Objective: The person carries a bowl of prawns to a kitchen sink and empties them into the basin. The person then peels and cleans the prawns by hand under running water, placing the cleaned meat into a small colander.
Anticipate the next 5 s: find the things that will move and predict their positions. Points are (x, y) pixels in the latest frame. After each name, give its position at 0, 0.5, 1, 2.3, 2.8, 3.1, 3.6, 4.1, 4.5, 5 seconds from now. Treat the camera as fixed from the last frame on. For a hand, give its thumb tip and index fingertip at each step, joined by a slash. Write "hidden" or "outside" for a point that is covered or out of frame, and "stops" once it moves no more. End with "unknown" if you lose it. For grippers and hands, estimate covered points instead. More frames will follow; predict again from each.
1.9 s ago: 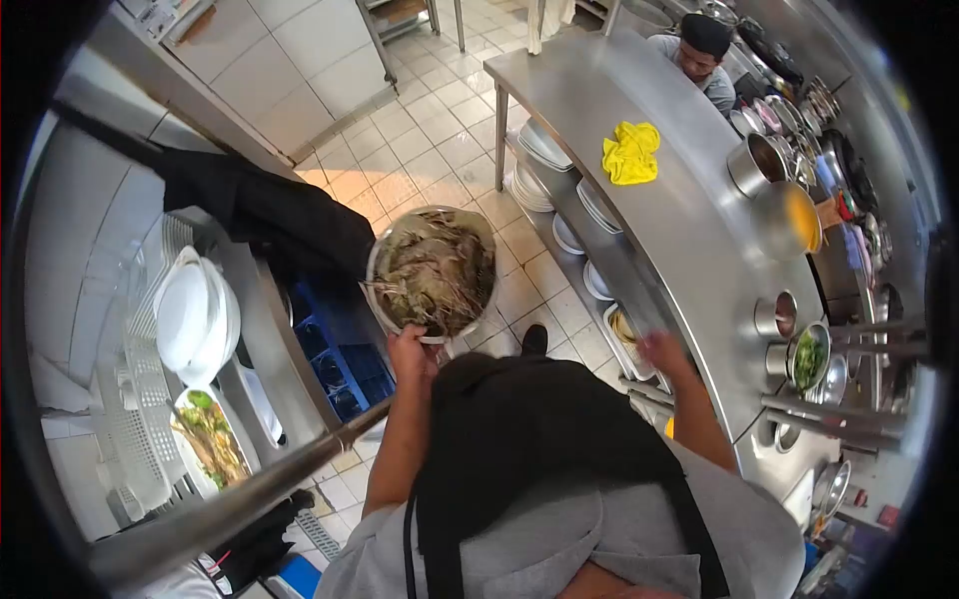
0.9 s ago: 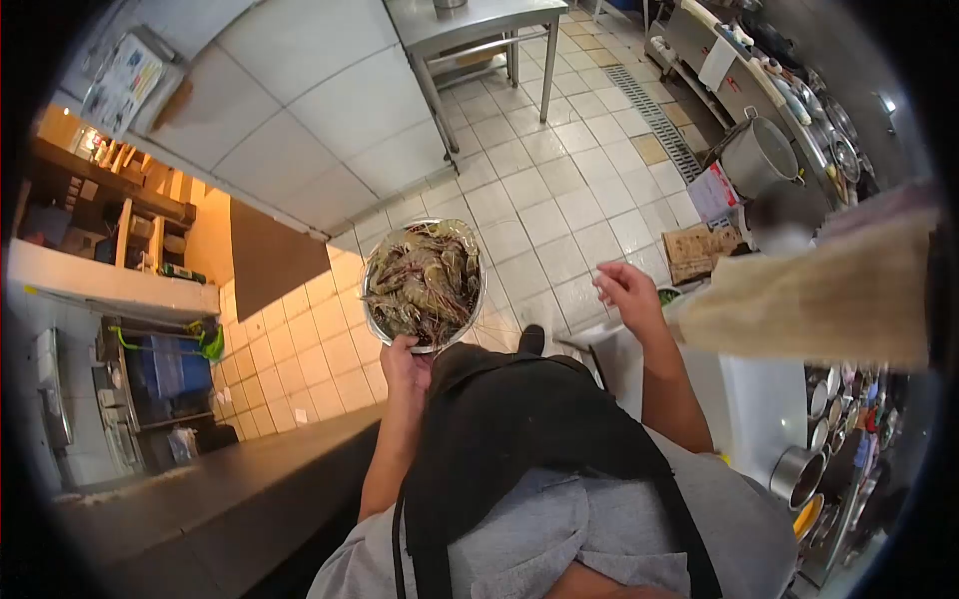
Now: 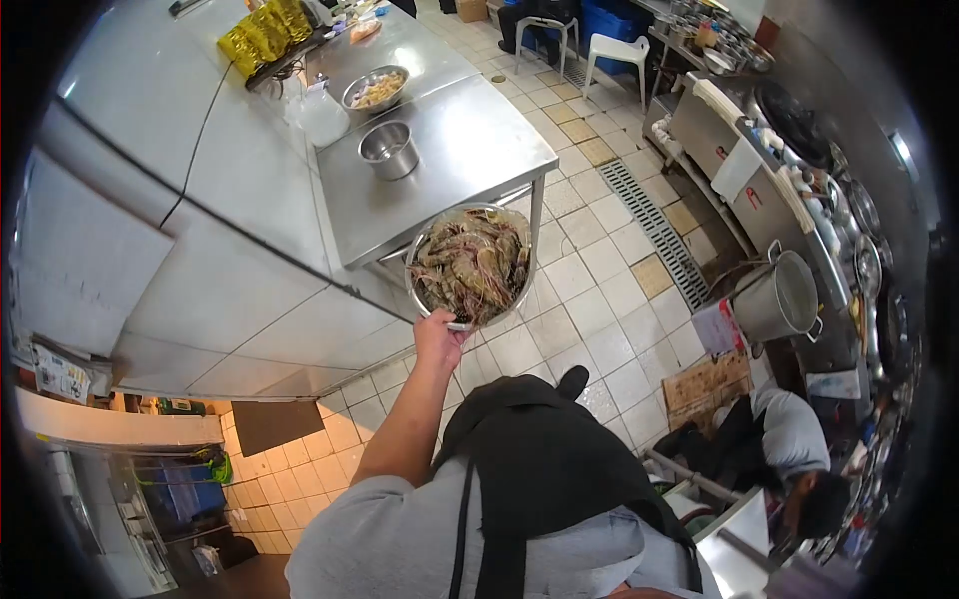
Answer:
perforated steel colander: (470, 267) (485, 164) (465, 116) (490, 14) outside outside outside outside outside outside
pile of raw prawns: (470, 265) (475, 181) (453, 139) (486, 28) (485, 3) outside (416, 4) outside outside outside
left hand: (450, 315)/(445, 302) (479, 197)/(468, 193) (475, 138)/(469, 139) (493, 18)/(486, 20) outside outside outside outside outside outside
right hand: (623, 497)/(621, 501) (651, 80)/(668, 79) outside (596, 30)/(598, 33) (587, 32)/(587, 35) (563, 12)/(563, 15) outside outside outside outside

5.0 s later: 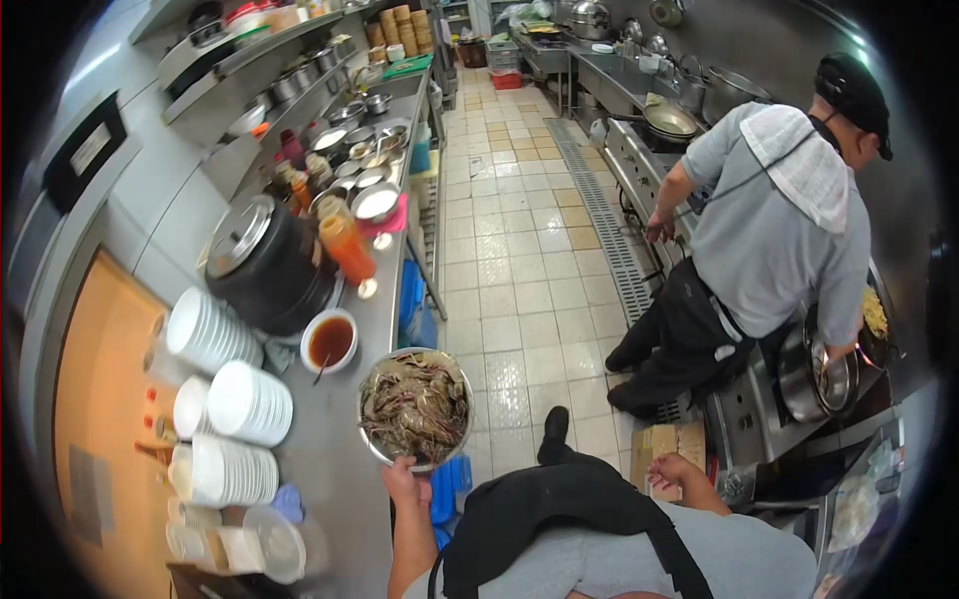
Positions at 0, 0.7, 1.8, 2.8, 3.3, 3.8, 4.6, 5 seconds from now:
perforated steel colander: (415, 409) (427, 221) (426, 111) (395, 91) (379, 83) (400, 94) (383, 83) (380, 81)
pile of raw prawns: (415, 407) (422, 268) (424, 154) (391, 126) (399, 112) (409, 119) stops
left hand: (410, 459)/(399, 438) (420, 244)/(417, 241) (428, 118)/(427, 120) (398, 92)/(390, 96) (389, 88)/(377, 82) (407, 91)/(399, 97) (386, 83)/(382, 88) (384, 82)/(380, 87)
right hand: (646, 470)/(648, 473) (548, 224)/(555, 230) (545, 135)/(546, 138) (493, 76)/(495, 78) (491, 86)/(491, 87) (438, 69)/(438, 71) (419, 66)/(418, 69) (416, 66)/(414, 69)

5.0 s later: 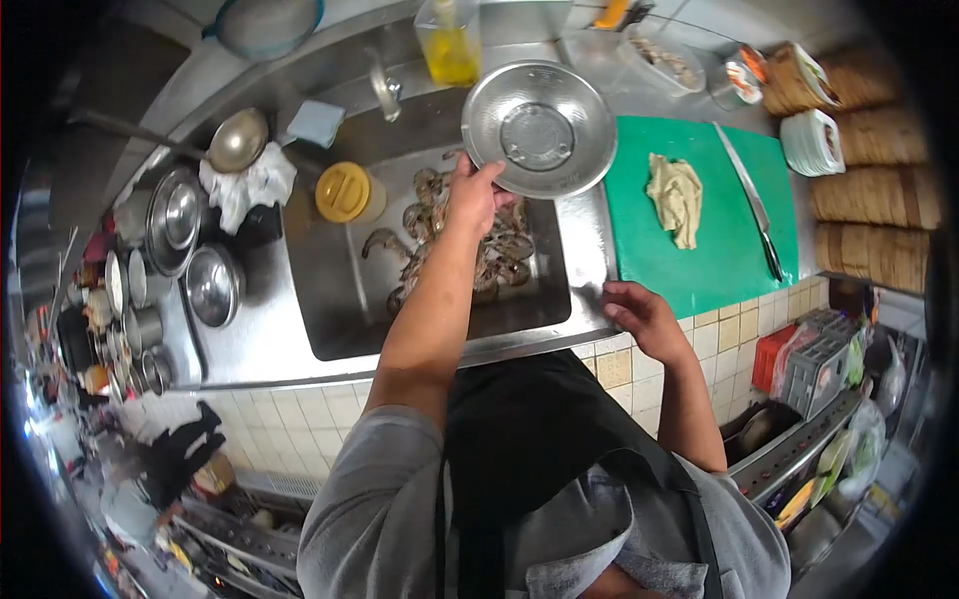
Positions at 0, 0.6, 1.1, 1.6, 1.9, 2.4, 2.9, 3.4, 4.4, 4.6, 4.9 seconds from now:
perforated steel colander: (538, 130) (322, 279) (325, 278) (319, 275) (316, 276) (314, 275) (315, 269) (420, 187) (427, 178) stops
raw prawn: hidden hidden hidden hidden hidden hidden (429, 234) (501, 226) (413, 186) (403, 177) (364, 221)
raw prawn: hidden (465, 165) (465, 165) (463, 160) (415, 178) (389, 209) (389, 209) hidden hidden hidden hidden
left hand: (499, 163)/(488, 146) (285, 312)/(284, 298) (283, 309)/(280, 298) (281, 311)/(276, 302) (280, 313)/(274, 305) (279, 315)/(273, 305) (282, 311)/(276, 302) (394, 213)/(388, 209) (412, 168)/(408, 170) (396, 156)/(384, 156) (417, 119)/(393, 107)
right hand: (610, 308)/(608, 290) (490, 227)/(491, 214) (494, 205)/(512, 193) (455, 175)/(473, 162) (419, 203)/(418, 182) (414, 230)/(417, 219) (440, 236)/(444, 223) (503, 245)/(512, 234) (411, 186)/(426, 179) (404, 189)/(419, 182) (437, 204)/(449, 176)

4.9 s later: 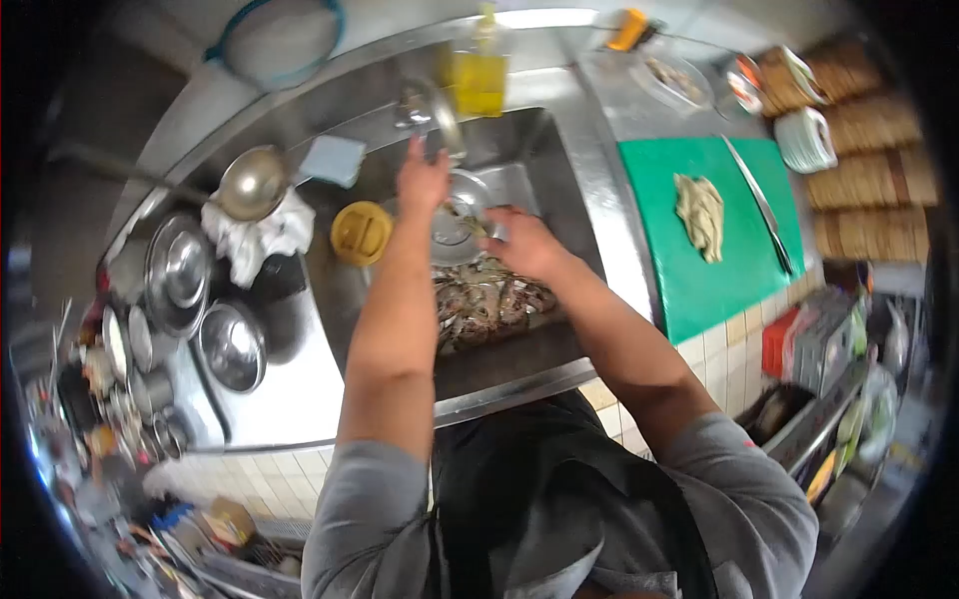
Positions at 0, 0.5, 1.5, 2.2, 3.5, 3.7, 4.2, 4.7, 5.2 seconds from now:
small steel mixing bowl: (231, 346) (231, 346) (234, 352) (269, 322) (572, 103) stops
curved faucet spout: (439, 108) (422, 96) (437, 110) stops
raw prawn: (405, 266) (343, 364) hidden (256, 413) (453, 209) (457, 227) (458, 261) (449, 218) (461, 231)
left hand: (446, 153)/(415, 141) (323, 342)/(342, 345) (225, 387)/(222, 390) (248, 367)/(241, 367) (436, 191)/(434, 182) (448, 225)/(446, 215) (446, 257)/(454, 243) (438, 227)/(433, 220) (454, 239)/(452, 235)
right hand: (484, 243)/(490, 213) (440, 147)/(448, 126) (458, 196)/(459, 206) (409, 268)/(413, 264) (484, 193)/(476, 198) (474, 214)/(464, 211) (469, 241)/(465, 249) (443, 203)/(449, 222) (464, 198)/(456, 211)

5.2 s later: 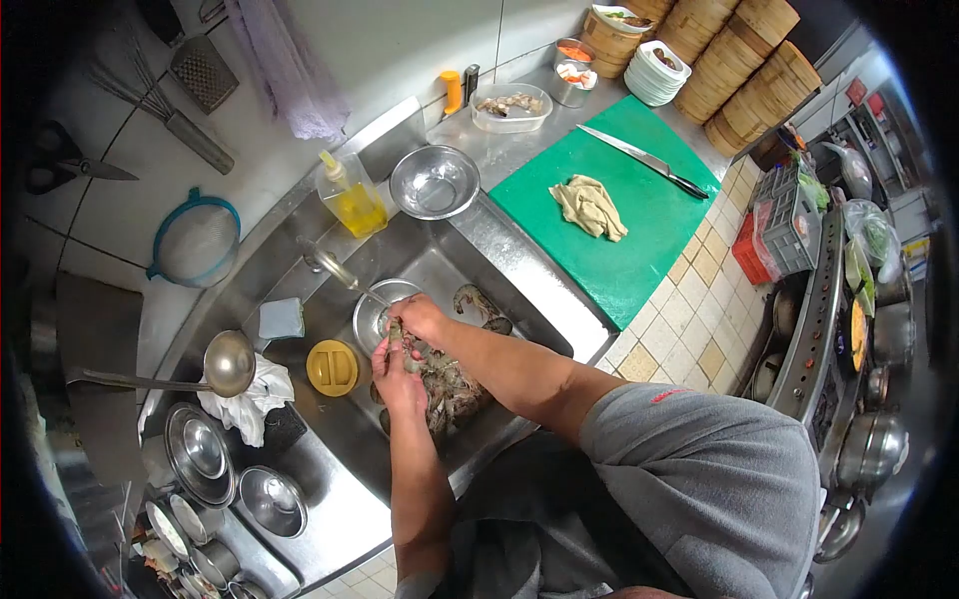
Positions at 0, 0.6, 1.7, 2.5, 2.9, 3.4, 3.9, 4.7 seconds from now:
raw prawn: (396, 334) (392, 317) (400, 330) (395, 327) (389, 317) (436, 186) stops
left hand: (394, 343)/(392, 340) (399, 319)/(393, 319) (374, 340)/(392, 335) (389, 346)/(382, 332) (398, 323)/(393, 322) (405, 323)/(390, 315) (478, 364)/(472, 367) (390, 312)/(386, 313)
right hand: (388, 306)/(387, 319) (391, 303)/(401, 298) (390, 313)/(387, 318) (396, 319)/(387, 316) (389, 318)/(390, 309) (440, 187)/(436, 183) (546, 309)/(542, 304) (417, 315)/(418, 320)

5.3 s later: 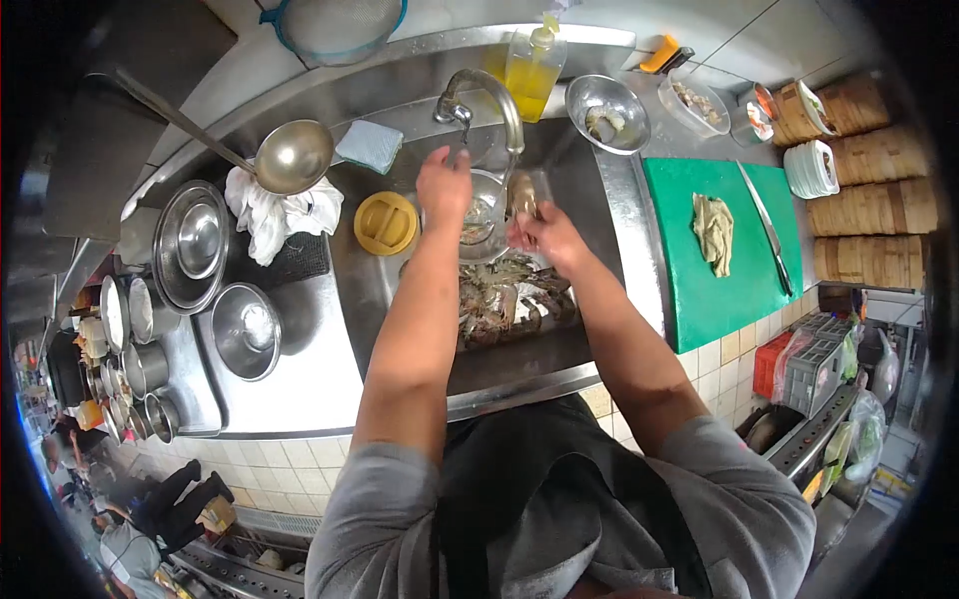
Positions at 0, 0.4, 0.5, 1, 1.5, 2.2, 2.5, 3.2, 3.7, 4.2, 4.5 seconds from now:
curved faucet spout: (499, 96) (489, 106) (468, 121) (497, 100) stops
raw prawn: (523, 198) (565, 250) (568, 249) (532, 209) (493, 190) (517, 198) (525, 206) (486, 215) (483, 229) (471, 225) (479, 234)
left hand: (460, 152)/(445, 153) (464, 106)/(445, 123) (465, 107)/(455, 124) (503, 135)/(487, 149) (505, 190)/(497, 177) (518, 173)/(497, 172) (527, 177)/(510, 176) (477, 207)/(480, 204) (476, 225)/(482, 218) (454, 217)/(455, 213) (472, 231)/(470, 231)
right hand: (520, 214)/(517, 215) (573, 280)/(571, 278) (576, 283)/(574, 280) (540, 226)/(537, 225) (497, 207)/(493, 203) (519, 199)/(518, 197) (533, 215)/(535, 210) (500, 198)/(496, 198) (506, 213)/(494, 217) (482, 214)/(474, 225) (481, 209)/(480, 225)

